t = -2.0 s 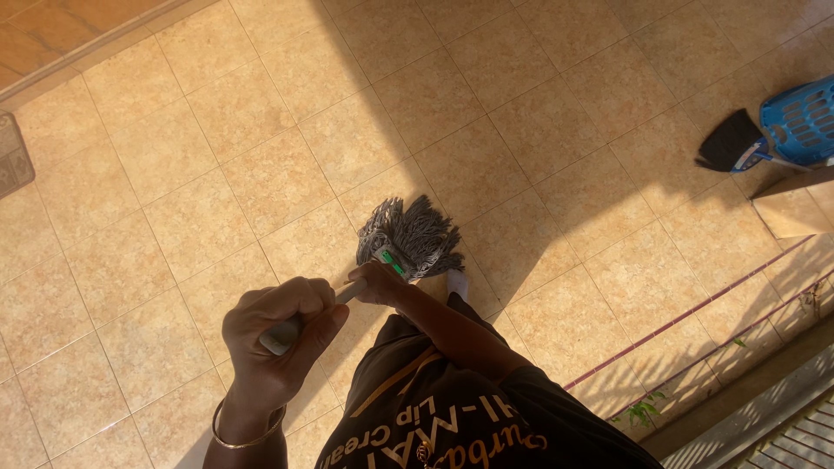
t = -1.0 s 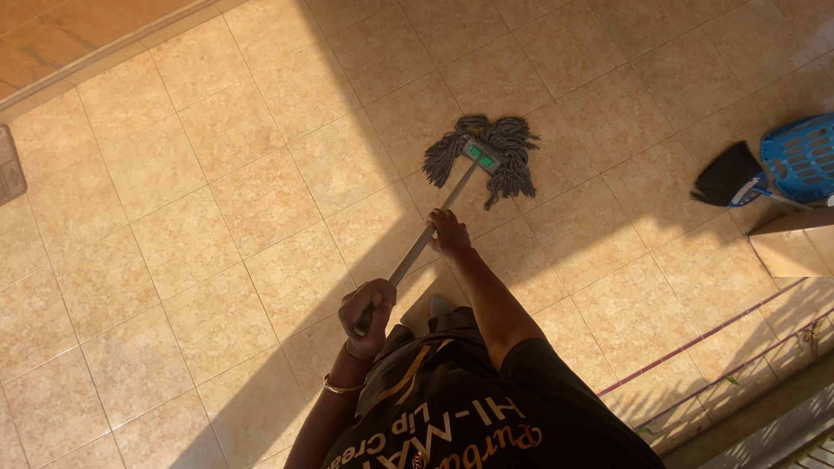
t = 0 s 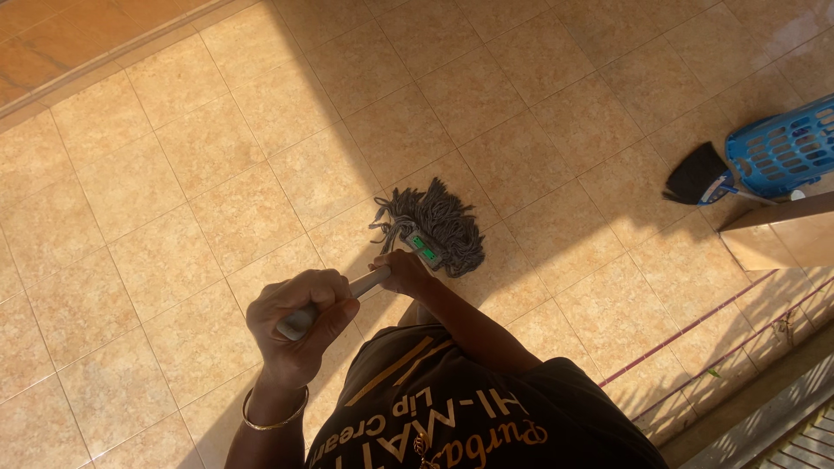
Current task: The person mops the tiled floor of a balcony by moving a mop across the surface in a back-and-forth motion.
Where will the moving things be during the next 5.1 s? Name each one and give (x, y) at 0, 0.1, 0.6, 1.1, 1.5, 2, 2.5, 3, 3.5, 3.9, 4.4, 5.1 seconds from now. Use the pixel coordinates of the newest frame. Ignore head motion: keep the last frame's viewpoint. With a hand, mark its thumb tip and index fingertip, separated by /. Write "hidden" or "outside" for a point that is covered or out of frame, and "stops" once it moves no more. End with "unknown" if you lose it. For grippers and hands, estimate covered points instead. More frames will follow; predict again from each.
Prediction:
gray string mop with long handle: (421, 249) (438, 237) (459, 199) (437, 238) (351, 376) (402, 359) (528, 217) (531, 195) (417, 345) (345, 435) (484, 405) (617, 334)
left hand: (352, 299)/(329, 318) (360, 308)/(333, 326) (331, 300)/(316, 313) (274, 324)/(267, 351) outside outside (440, 378)/(426, 383) (436, 340)/(427, 350) (234, 452)/outside outside outside outside
right hand: (372, 271)/(380, 276) (386, 269)/(388, 268) (390, 243)/(403, 255) (357, 272)/(375, 276) (291, 382)/(304, 372) (358, 374)/(354, 368) (451, 282)/(453, 278) (457, 273)/(463, 270) (332, 352)/(346, 344) (313, 415)/(321, 412) (420, 393)/(427, 396) (501, 359)/(509, 364)

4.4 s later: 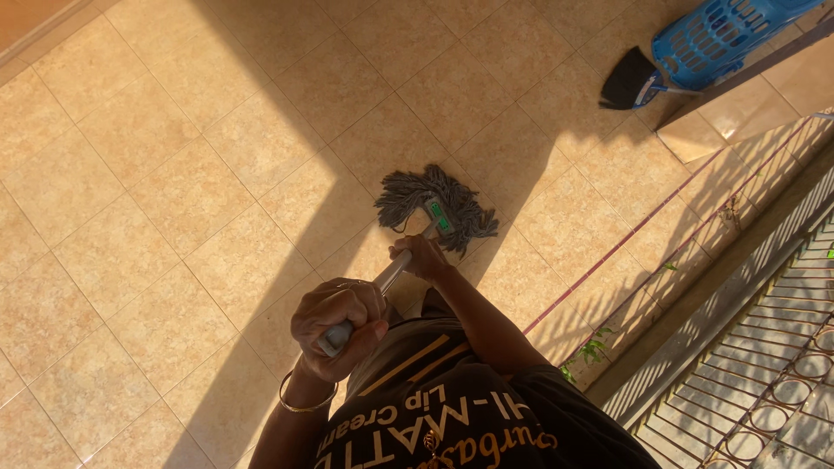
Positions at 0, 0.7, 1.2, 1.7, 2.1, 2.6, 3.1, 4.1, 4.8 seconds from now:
gray string mop with long handle: (438, 218) (555, 163) (477, 234) (407, 296) (487, 288) (671, 264) (631, 203) (650, 203) (608, 178)
left hand: (380, 317)/(350, 331) (449, 285)/(439, 291) (357, 298)/(345, 330) (448, 363)/(421, 399) (535, 405)/(506, 423) (584, 358)/(567, 361) (578, 262)/(566, 278) (643, 286)/(623, 295) (521, 190)/(507, 202)
right hand: (391, 257)/(398, 259) (466, 233)/(473, 236) (390, 270)/(400, 265) (362, 324)/(368, 322) (434, 300)/(442, 307) (557, 290)/(565, 294) (507, 227)/(517, 232) (543, 251)/(545, 248) (492, 204)/(503, 211)

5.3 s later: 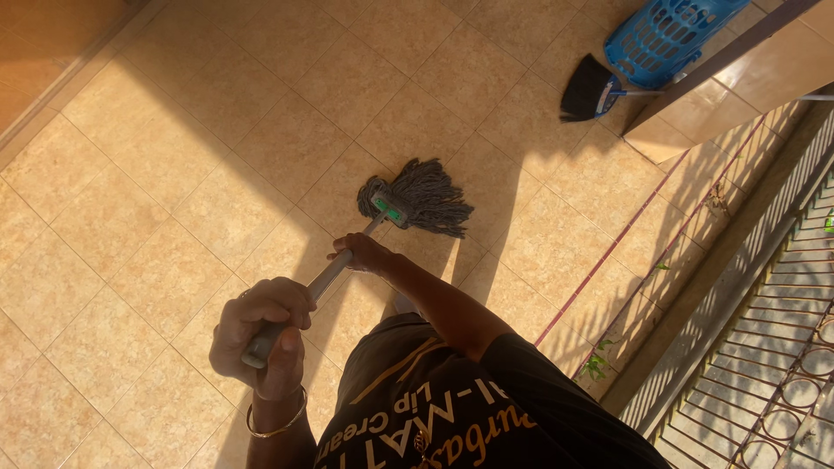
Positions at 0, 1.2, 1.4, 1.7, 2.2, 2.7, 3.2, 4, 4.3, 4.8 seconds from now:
gray string mop with long handle: (387, 208) (455, 84) (437, 70) (361, 34) (348, 19) (510, 15) outside outside outside outside
left hand: (286, 312)/(282, 319) (338, 97)/(324, 102) (303, 66)/(294, 75) (281, 32)/(275, 44) (297, 20)/(284, 28) (398, 33)/(381, 35) outside outside outside outside
right hand: (331, 261)/(348, 258) (402, 159)/(404, 157) (378, 147)/(386, 150) (325, 126)/(342, 128) (329, 114)/(328, 116) (450, 110)/(454, 111) (403, 85)/(408, 87) (315, 97)/(332, 94) (347, 88)/(363, 87) (387, 72)/(401, 67)

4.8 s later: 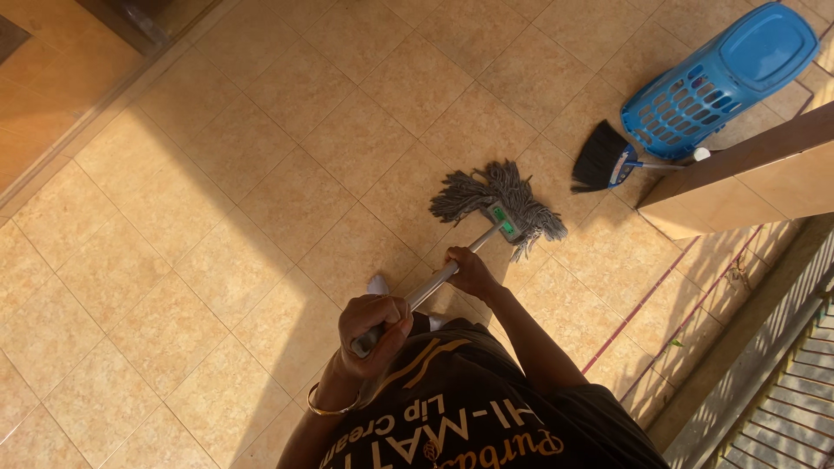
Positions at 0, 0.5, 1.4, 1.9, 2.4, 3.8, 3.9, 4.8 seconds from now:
gray string mop with long handle: (503, 221) (434, 166) (296, 107) (401, 54) (404, 65) outside outside (344, 22)
left hand: (405, 317)/(380, 334) (333, 206)/(310, 225) (280, 138)/(249, 157) (334, 114)/(306, 119) (291, 91)/(269, 101) (394, 50)/(382, 52) (393, 58)/(385, 60) (249, 12)/(260, 15)
right hand: (435, 274)/(451, 269) (379, 204)/(394, 212) (300, 173)/(312, 176) (379, 139)/(390, 146) (357, 138)/(368, 144) (420, 93)/(423, 92) (421, 94)/(427, 94) (298, 129)/(319, 123)

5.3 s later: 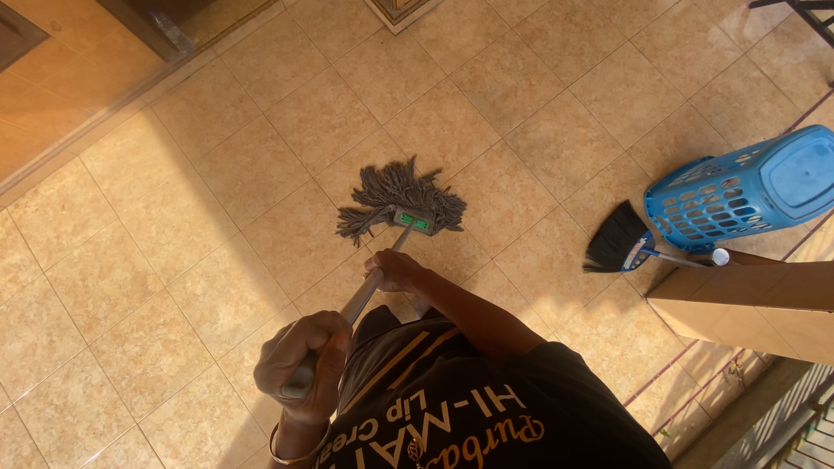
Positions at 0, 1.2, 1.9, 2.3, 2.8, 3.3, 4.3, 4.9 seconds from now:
gray string mop with long handle: (413, 221) (332, 169) (294, 149) (396, 123) (457, 94) (379, 45) (444, 19) (456, 23)
left hand: (340, 325)/(334, 347) (160, 243)/(157, 258) (204, 233)/(179, 252) (285, 211)/(260, 218) (335, 138)/(319, 147) (324, 60)/(321, 64) (388, 47)/(368, 56) (341, 21)/(324, 32)
right hand: (373, 284)/(376, 282) (281, 235)/(302, 240) (278, 225)/(294, 228) (359, 201)/(363, 201) (397, 173)/(398, 171) (339, 139)/(354, 142) (410, 129)/(411, 127) (393, 105)/(400, 111)

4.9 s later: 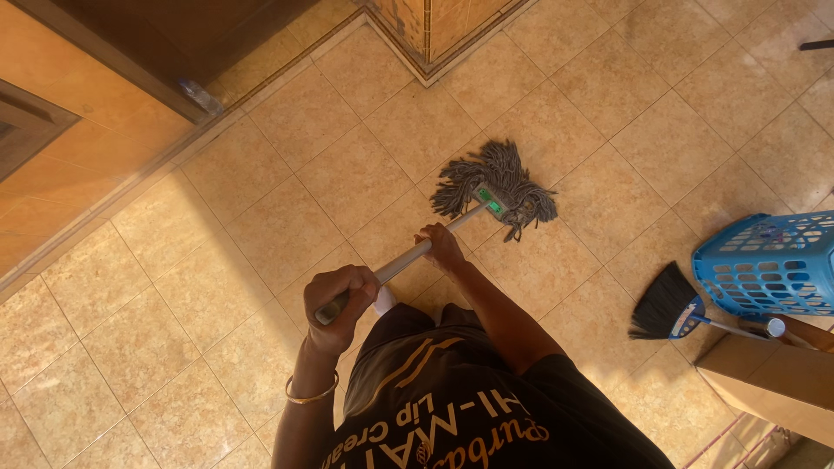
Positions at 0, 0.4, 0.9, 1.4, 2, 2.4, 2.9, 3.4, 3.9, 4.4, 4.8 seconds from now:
gray string mop with long handle: (490, 201) (363, 208) (334, 208) (418, 164) (511, 64) (447, 65) (379, 74) (463, 12) outside (482, 84) (432, 147)
left hand: (370, 285)/(352, 305) (251, 287)/(239, 311) (264, 312)/(237, 335) (341, 278)/(315, 289) (417, 168)/(406, 169) (348, 133)/(338, 142) (358, 80)/(352, 92) (446, 62)/(428, 73) (503, 98)/(491, 101) (391, 107)/(383, 113) (354, 137)/(327, 153)
right hand: (415, 241)/(422, 247) (310, 251)/(331, 255) (312, 268)/(314, 256) (379, 227)/(382, 227) (449, 164)/(457, 159) (380, 161)/(394, 161) (357, 175)/(350, 173) (425, 126)/(423, 123) (488, 111)/(489, 103) (402, 150)/(418, 146) (367, 171)/(383, 182)

